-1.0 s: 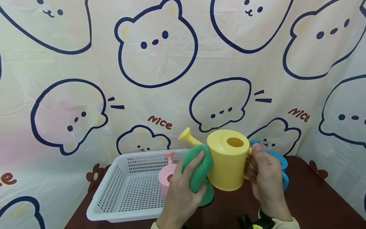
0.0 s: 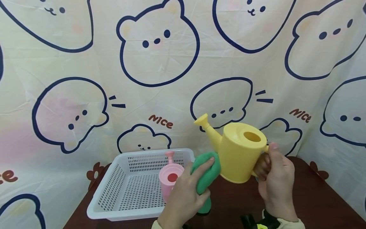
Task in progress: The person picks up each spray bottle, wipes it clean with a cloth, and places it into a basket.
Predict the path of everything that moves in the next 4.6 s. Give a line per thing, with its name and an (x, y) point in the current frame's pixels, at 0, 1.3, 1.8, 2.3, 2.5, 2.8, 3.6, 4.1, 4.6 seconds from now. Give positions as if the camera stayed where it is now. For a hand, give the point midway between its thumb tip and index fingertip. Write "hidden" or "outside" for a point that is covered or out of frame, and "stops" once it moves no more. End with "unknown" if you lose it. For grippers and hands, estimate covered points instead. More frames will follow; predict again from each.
yellow watering can: (241, 154) (231, 159) (227, 161) (227, 160) (228, 159) (231, 155) (238, 148) (233, 147) (227, 146)
green cloth: (206, 174) (205, 173) (201, 170) (201, 169) (203, 169) (206, 172) (211, 174) stops
left hand: (208, 173) (205, 171) (203, 167) (203, 167) (204, 167) (207, 170) (210, 171) (211, 170) (208, 167)
right hand: (266, 155) (256, 158) (248, 158) (249, 158) (249, 158) (253, 158) (259, 160) (248, 162) (237, 162)

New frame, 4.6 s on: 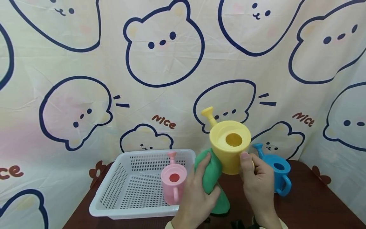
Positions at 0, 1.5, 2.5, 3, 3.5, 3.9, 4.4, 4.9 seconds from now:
yellow watering can: (230, 148) (228, 151) (237, 146) (239, 145) (240, 145) (243, 143) (240, 142) (235, 141)
green cloth: (212, 175) (211, 174) (220, 178) (220, 179) (220, 179) (222, 180) (224, 182) (225, 182)
left hand: (211, 168) (214, 170) (222, 178) (222, 178) (223, 178) (224, 180) stops
right hand: (240, 164) (236, 163) (246, 160) (247, 160) (248, 160) (251, 161) (246, 162) (241, 164)

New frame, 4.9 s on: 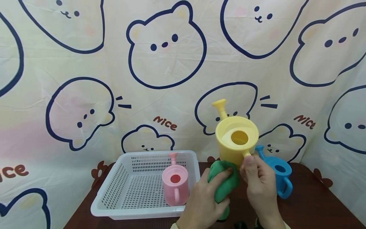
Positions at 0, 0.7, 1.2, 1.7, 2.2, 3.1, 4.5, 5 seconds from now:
yellow watering can: (236, 142) (231, 142) (228, 142) (223, 142) (222, 143) (239, 143) (239, 160) (233, 165)
green cloth: (226, 183) (224, 183) (224, 183) (222, 180) (220, 180) (223, 179) (208, 172) (200, 168)
left hand: (227, 183) (226, 180) (226, 181) (223, 177) (222, 176) (224, 177) (209, 169) (200, 162)
right hand: (242, 165) (238, 165) (236, 167) (232, 168) (232, 168) (262, 160) (269, 166) (264, 168)

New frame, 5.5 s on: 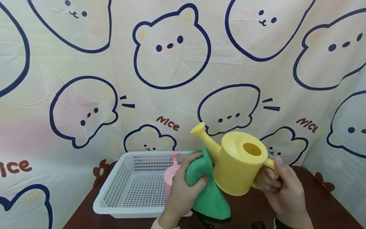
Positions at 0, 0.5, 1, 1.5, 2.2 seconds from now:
yellow watering can: (240, 164) (243, 168) (246, 181) (244, 178) (239, 166)
green cloth: (208, 189) (204, 194) (194, 200) (189, 194) (194, 176)
left hand: (202, 164) (203, 169) (197, 176) (191, 168) (184, 155)
right hand: (271, 170) (276, 174) (278, 170) (274, 169) (266, 171)

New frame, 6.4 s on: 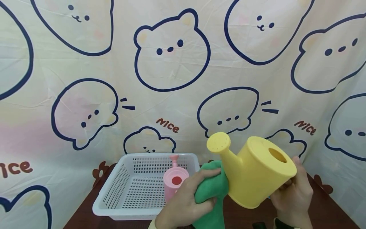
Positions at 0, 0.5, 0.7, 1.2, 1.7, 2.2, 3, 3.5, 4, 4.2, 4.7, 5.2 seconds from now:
yellow watering can: hidden (253, 166) (252, 162) (248, 157) (245, 151) (241, 144) (233, 145) (238, 147) (251, 142) (254, 141) (244, 143) (242, 153)
green cloth: (213, 190) (213, 188) (212, 185) (214, 183) (218, 183) (229, 185) (217, 180) (198, 169) (216, 173) (221, 176) (219, 179) (204, 172)
left hand: (216, 184) (215, 179) (214, 177) (215, 178) (219, 182) (230, 189) (219, 177) (200, 165) (216, 172) (220, 176) (219, 176) (204, 165)

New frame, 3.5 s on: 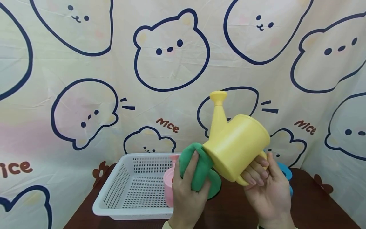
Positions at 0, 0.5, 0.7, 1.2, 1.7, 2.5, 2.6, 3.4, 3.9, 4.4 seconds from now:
yellow watering can: (238, 147) (251, 142) (253, 140) (243, 143) (241, 152) (234, 161) (234, 161) (246, 158) (240, 165) (232, 173)
green cloth: (198, 169) (216, 173) (220, 176) (218, 178) (203, 172) (206, 174) (205, 173) (211, 177) (207, 171) (203, 170)
left hand: (200, 165) (215, 171) (220, 175) (218, 176) (204, 165) (205, 166) (204, 166) (213, 175) (209, 171) (206, 170)
right hand: (266, 159) (276, 159) (279, 159) (271, 159) (272, 164) (254, 171) (251, 171) (238, 177) (237, 185) (229, 187)

